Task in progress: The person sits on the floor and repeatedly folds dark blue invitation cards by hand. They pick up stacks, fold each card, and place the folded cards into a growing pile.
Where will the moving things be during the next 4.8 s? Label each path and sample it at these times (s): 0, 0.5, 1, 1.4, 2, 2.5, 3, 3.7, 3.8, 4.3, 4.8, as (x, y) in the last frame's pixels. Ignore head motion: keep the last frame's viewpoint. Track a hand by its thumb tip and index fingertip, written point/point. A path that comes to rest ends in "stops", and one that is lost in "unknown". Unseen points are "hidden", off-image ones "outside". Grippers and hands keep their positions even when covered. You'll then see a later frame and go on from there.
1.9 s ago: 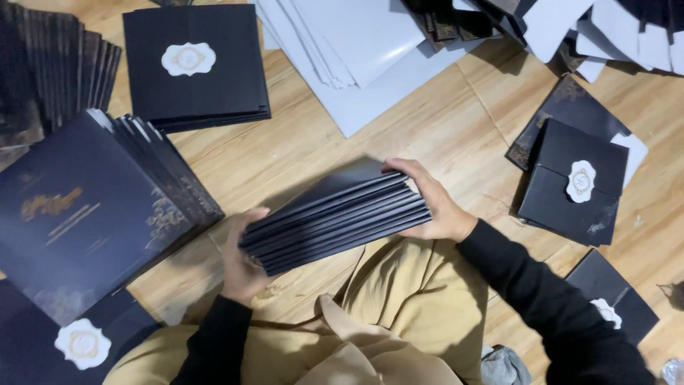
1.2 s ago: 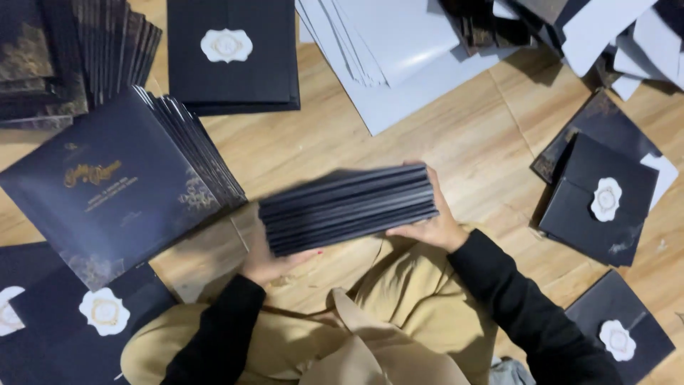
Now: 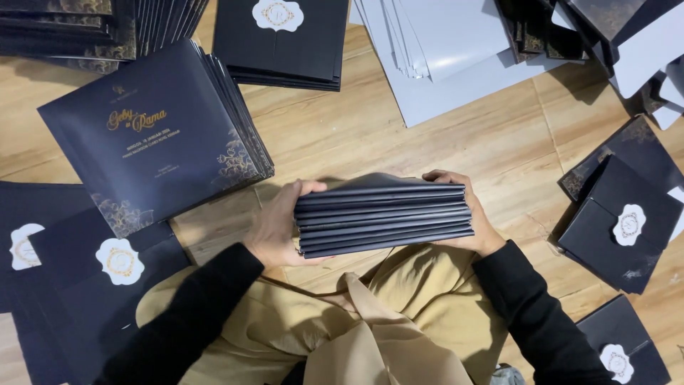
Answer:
stack of navy invitation cards: (383, 217) (382, 217) (385, 218) (311, 311) outside outside outside outside stops
bunch of dark envelopes with white seal: (107, 283) (107, 283) (107, 283) (107, 283) (107, 283) (107, 283) (107, 283) (107, 283) (112, 280) (45, 220) (68, 225)
left hand: (317, 233)/(321, 187) (333, 260)/(319, 198) (333, 243)/(318, 194) (248, 314)/(220, 271) outside outside outside (163, 336)/(135, 367) (162, 314)/(134, 347) outside (24, 235)/outside
right hand: (425, 245)/(440, 177) (436, 247)/(451, 176) (435, 242)/(444, 178) (346, 273)/(355, 225) outside/(200, 359) outside (269, 285)/(271, 267) (136, 268)/(175, 234) (140, 265)/(176, 234) (51, 255)/(101, 228) (67, 261)/(59, 209)

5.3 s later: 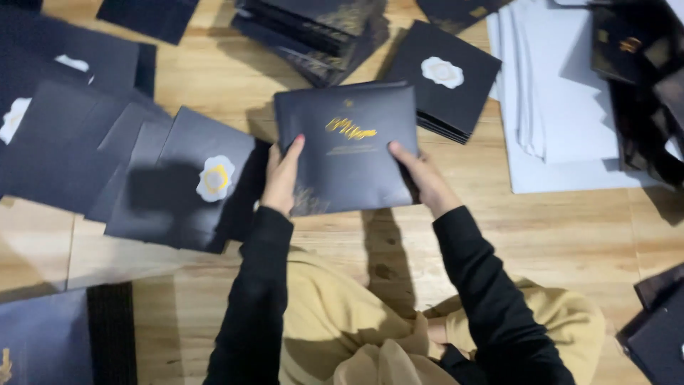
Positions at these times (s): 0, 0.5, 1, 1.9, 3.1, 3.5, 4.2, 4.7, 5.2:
stack of navy invitation cards: (347, 148) (398, 222) (447, 241) (474, 254) (505, 272) (503, 271) (500, 271) (500, 269) (500, 266)
left hand: (304, 130)/(285, 132) (381, 222)/(322, 217) (415, 285)/(396, 238) (454, 329)/(432, 212) (518, 278)/(530, 231) (511, 273)/(527, 231) (502, 264)/(524, 231) (491, 251)/(523, 227) (499, 253)/(523, 226)
right hand: (382, 137)/(401, 142) (440, 229)/(446, 211) (479, 275)/(493, 238) (506, 304)/(516, 271) (495, 310)/(513, 294) (490, 309)/(521, 292) (487, 311)/(518, 290) (485, 310)/(523, 281) (485, 307)/(527, 261)

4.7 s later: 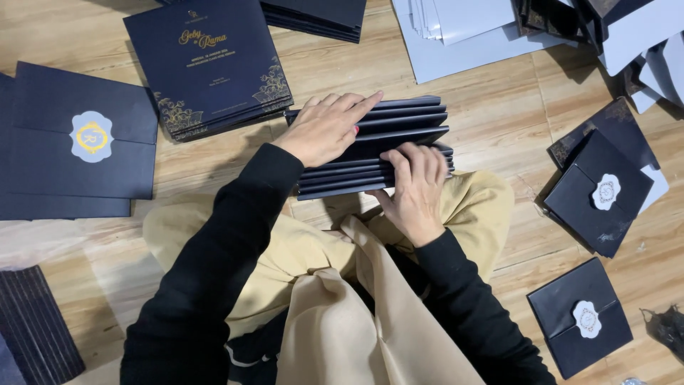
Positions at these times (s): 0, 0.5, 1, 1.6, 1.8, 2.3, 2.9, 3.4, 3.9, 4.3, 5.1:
stack of navy invitation cards: (370, 147) (369, 145) (370, 142) (377, 146) (382, 154) (382, 165) (376, 162) (362, 153) (365, 162) (371, 182) (340, 206)
single navy card with gold lettering: (205, 58) (205, 58) (205, 58) (205, 58) (205, 58) (218, 66) (352, 107) hidden hidden hidden hidden
left hand: (352, 129)/(379, 96) (355, 126)/(377, 95) (356, 120)/(377, 93) (340, 96)/(346, 83) (249, 64)/(233, 20) (202, 79)/(156, 20) (321, 106)/(313, 88) (310, 206)/(300, 106) (332, 189)/(307, 120) (326, 190)/(311, 131) (218, 250)/(178, 198)
right hand: (370, 194)/(385, 150) (371, 191)/(385, 129) (368, 190)/(386, 110) (366, 184)/(377, 99) (373, 188)/(372, 106) (357, 168)/(367, 91) (368, 190)/(371, 119) (394, 186)/(400, 101) (406, 178)/(447, 89) (415, 178)/(438, 114) (345, 191)/(349, 147)

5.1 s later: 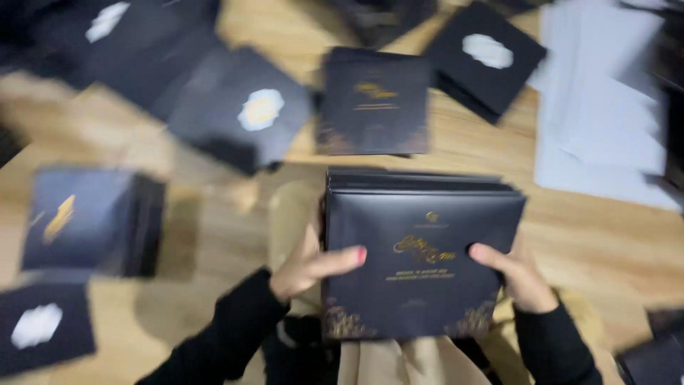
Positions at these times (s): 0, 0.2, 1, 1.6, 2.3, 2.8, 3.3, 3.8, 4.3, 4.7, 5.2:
stack of navy invitation cards: (419, 257) (329, 298) outside outside (167, 237) stops
stack of navy invitation cards: (374, 104) (374, 104) (374, 104) (374, 104) (374, 104) (379, 106) (387, 119) (479, 194) (462, 214) (474, 217) (484, 219)
left hand: (368, 253)/(343, 195) (260, 312)/(259, 283) outside outside/(3, 257) outside (339, 95)/(322, 102) (378, 110)/(349, 103) (422, 218)/(415, 162) (407, 238)/(408, 223) (465, 267)/(501, 193) (486, 254)/(498, 190)
right hand: (466, 253)/(479, 216) (336, 267)/(344, 234) (375, 156)/(376, 141) (393, 226)/(404, 207) (420, 209)/(431, 191) (411, 92)/(419, 108) (416, 118)/(437, 122) (481, 246)/(504, 216) (477, 258)/(495, 230) (479, 255)/(493, 231) (487, 260)/(535, 209)

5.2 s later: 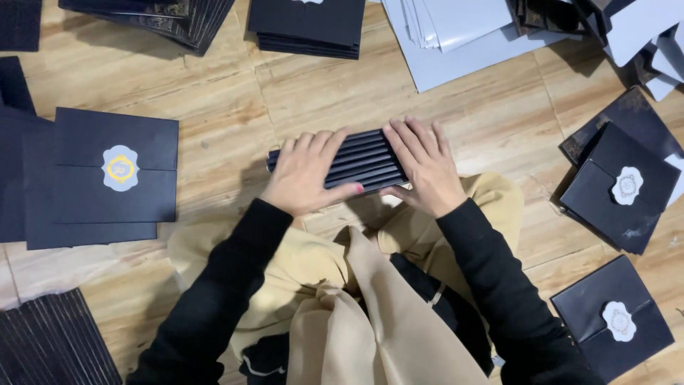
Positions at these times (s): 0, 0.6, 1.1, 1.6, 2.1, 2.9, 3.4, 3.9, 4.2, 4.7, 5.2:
stack of navy invitation cards: (347, 163) (349, 159) (346, 160) (348, 162) (348, 162) (345, 163) (348, 166) (348, 167) (348, 165) (343, 162) (336, 125)
left hand: (366, 194)/(348, 127) (349, 165)/(345, 120) (346, 160)/(341, 116) (339, 157)/(340, 116) (334, 156)/(341, 115) (322, 151)/(341, 116) (318, 150)/(341, 120) (317, 144)/(339, 116) (323, 142)/(338, 116) (282, 87)/(286, 69) outside
right hand: (381, 194)/(386, 127) (378, 191)/(379, 185) (375, 192)/(372, 173) (365, 207)/(364, 175) (355, 202)/(360, 159) (356, 204)/(357, 154) (358, 207)/(356, 152) (356, 209)/(357, 152) (358, 208)/(355, 151) (358, 196)/(341, 124) (319, 165)/(339, 103)

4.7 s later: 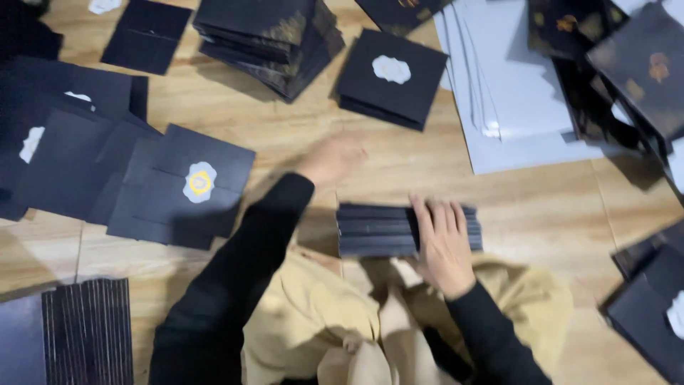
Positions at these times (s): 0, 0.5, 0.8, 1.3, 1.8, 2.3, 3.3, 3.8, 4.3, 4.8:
stack of navy invitation cards: (406, 229) (411, 203) (409, 202) (405, 214) (395, 215) (413, 234) (274, 354) (179, 361) outside outside
single navy card with gold lettering: (254, 19) outside outside (401, 178) hidden hidden hidden hidden hidden hidden
left hand: (362, 150)/(367, 136) (270, 30)/(200, 9) outside (357, 179)/(366, 172) (357, 265)/(334, 183) (372, 268)/(348, 206) outside/(184, 344) outside outside outside
right hand: (409, 261)/(413, 196) (388, 228)/(414, 177) (390, 225)/(413, 175) (404, 248)/(410, 185) (419, 258)/(417, 180) (448, 270)/(476, 200) (311, 305)/(310, 275) (101, 378)/(118, 300) outside (201, 246)/(213, 210)

